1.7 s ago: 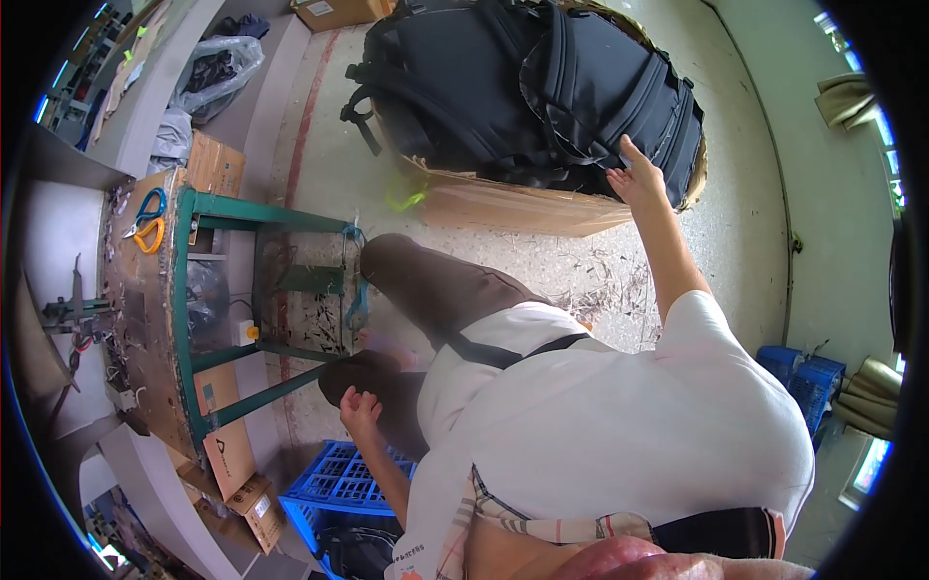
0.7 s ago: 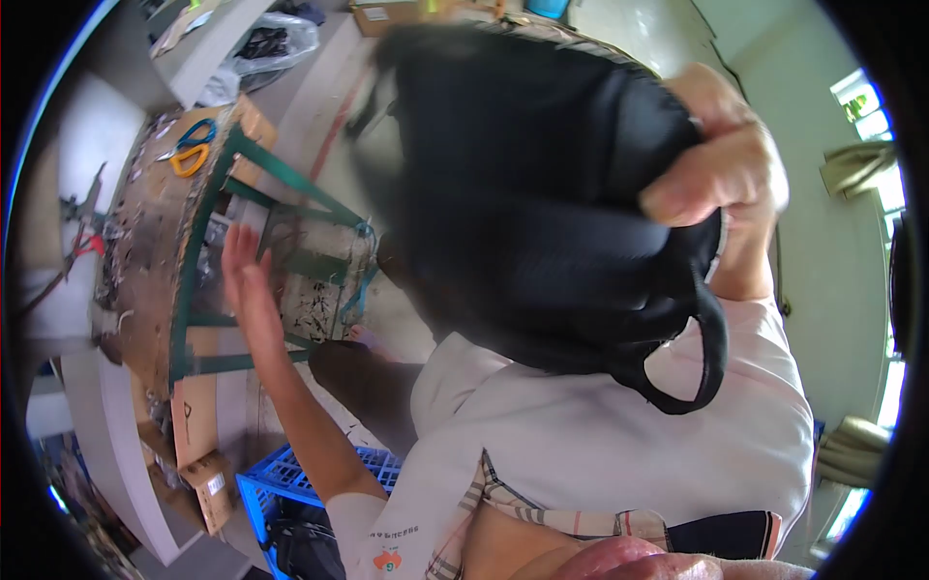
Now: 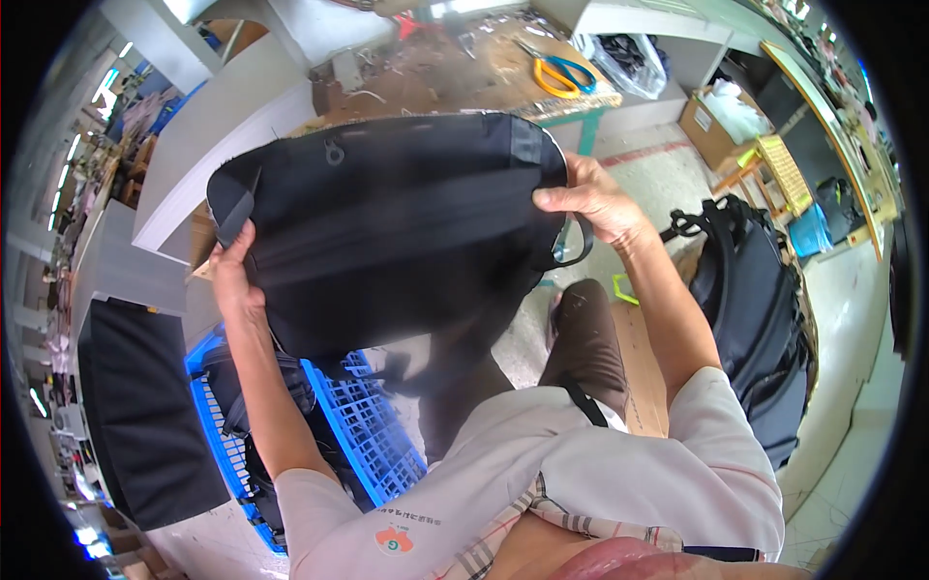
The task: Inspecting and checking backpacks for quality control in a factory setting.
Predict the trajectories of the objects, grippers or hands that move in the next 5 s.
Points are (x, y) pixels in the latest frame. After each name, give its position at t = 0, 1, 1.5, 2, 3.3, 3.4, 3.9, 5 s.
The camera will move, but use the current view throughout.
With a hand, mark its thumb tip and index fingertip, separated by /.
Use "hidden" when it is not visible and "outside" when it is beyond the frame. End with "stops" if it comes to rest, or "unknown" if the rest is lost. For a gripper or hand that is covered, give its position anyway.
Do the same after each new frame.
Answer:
black backpack panel with beige lining: (395, 232) (392, 170) (401, 185) (407, 173) (360, 270) (379, 235) (428, 185) (410, 181)
left hand: (248, 224)/(242, 218) (264, 177)/(252, 141) (313, 206)/(310, 189) (317, 169)/(318, 161) (227, 268)/(194, 274) (255, 250)/(261, 235) (313, 171)/(310, 172) (328, 186)/(255, 174)
right hand: (537, 191)/(522, 164) (515, 124)/(505, 114) (496, 143)/(486, 132) (481, 149)/(475, 151) (457, 293)/(418, 256) (490, 248)/(455, 210) (511, 138)/(505, 120) (506, 144)/(492, 126)

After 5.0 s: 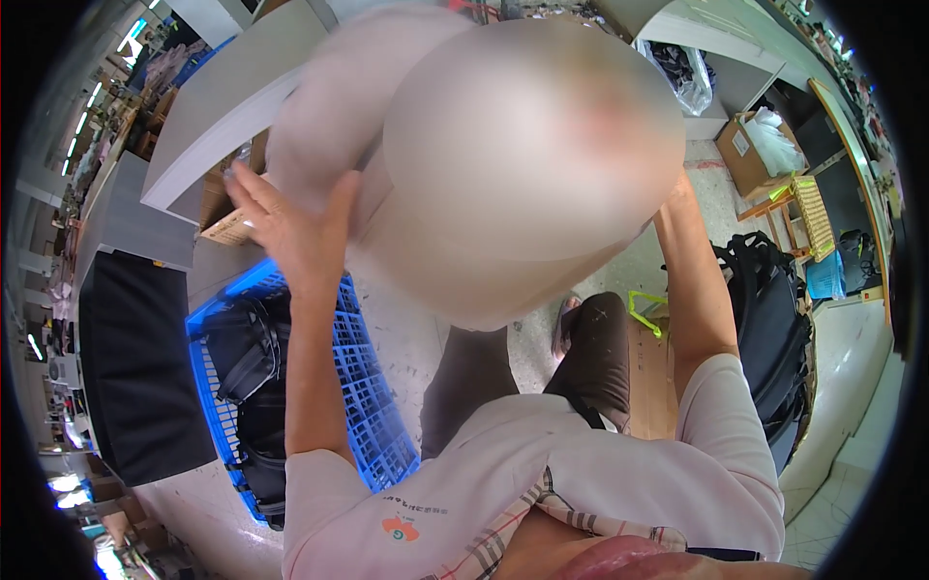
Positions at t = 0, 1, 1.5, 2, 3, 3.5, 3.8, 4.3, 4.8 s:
black backpack panel with beige lining: (443, 174) (357, 237) (407, 135) (425, 135) (445, 172) (292, 448) (280, 461) (301, 382) (301, 382)
black backpack panel with beige lining: (777, 391) (777, 391) (777, 391) (777, 391) (777, 391) (777, 391) (777, 391) (777, 391) (763, 464)
left hand: (350, 172)/(266, 150) (258, 330)/(247, 283) (332, 227)/(321, 185) (355, 215)/(343, 177) (366, 248)/(388, 244) (284, 445)/(274, 434) (271, 463)/(278, 457) (371, 315)/(361, 299) (417, 333)/(410, 317)
right hand: (559, 152)/(545, 129) (530, 228)/(524, 221) (547, 110)/(545, 102) (560, 111)/(559, 106) (524, 166)/(532, 159) (401, 432)/(353, 415) (591, 306)/(597, 269) (760, 453)/(762, 460) (724, 489)/(715, 517)

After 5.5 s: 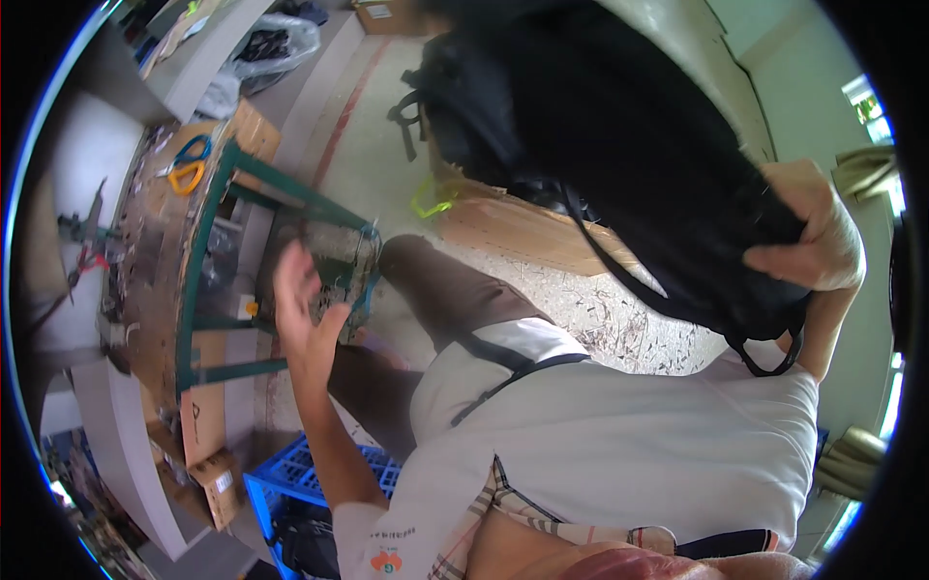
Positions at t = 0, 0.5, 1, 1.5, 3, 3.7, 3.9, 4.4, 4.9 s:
black backpack panel with beige lining: (624, 159) (334, 344) (202, 378) (183, 369) (209, 336) (235, 453) (210, 449) (224, 343) (214, 315)
left hand: (330, 301)/(292, 259) (239, 462)/(228, 441) (153, 487)/(147, 481) (125, 459)/(116, 460) (153, 410)/(151, 401) (213, 534)/(208, 517) (194, 531)/(183, 515) (164, 459)/(163, 444) (134, 404)/(138, 400)
right hand: (751, 244)/(731, 196) (316, 318)/(267, 302) (182, 286)/(186, 283) (166, 278)/(170, 277) (196, 285)/(210, 283) (317, 525)/(242, 503) (282, 462)/(217, 454) (199, 315)/(198, 308) (184, 257)/(195, 248)

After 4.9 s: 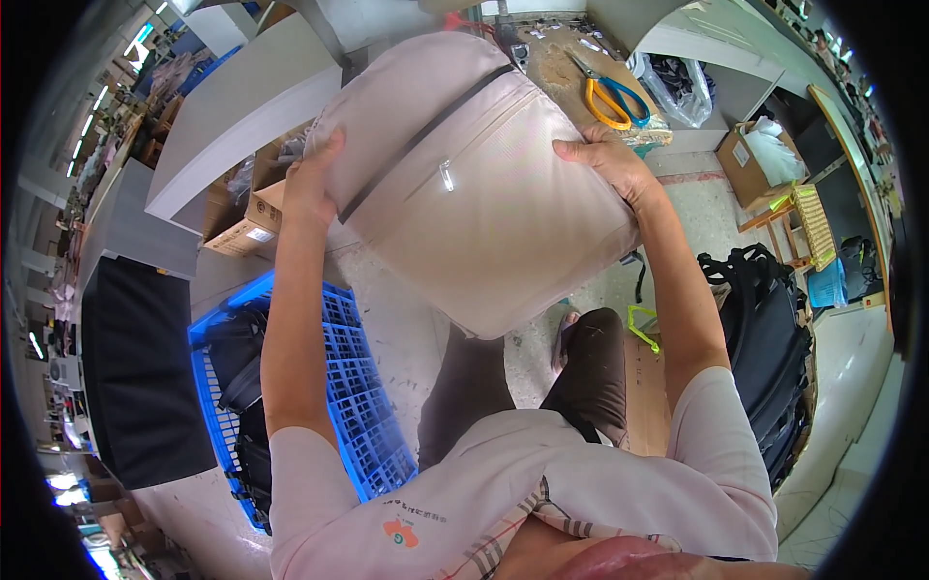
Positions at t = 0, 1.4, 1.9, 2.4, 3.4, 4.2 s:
black backpack panel with beige lining: (467, 181) (264, 394) (358, 227) (413, 164) (454, 168) (322, 440)
left hand: (342, 134)/(338, 132) (199, 470)/(189, 430) (287, 326)/(281, 286) (351, 251)/(348, 219) (404, 250)/(396, 217) (268, 484)/(274, 473)
right hand: (556, 150)/(553, 149) (471, 400)/(475, 368) (519, 248)/(512, 231) (554, 170)/(551, 161) (607, 190)/(602, 174) (395, 462)/(347, 438)

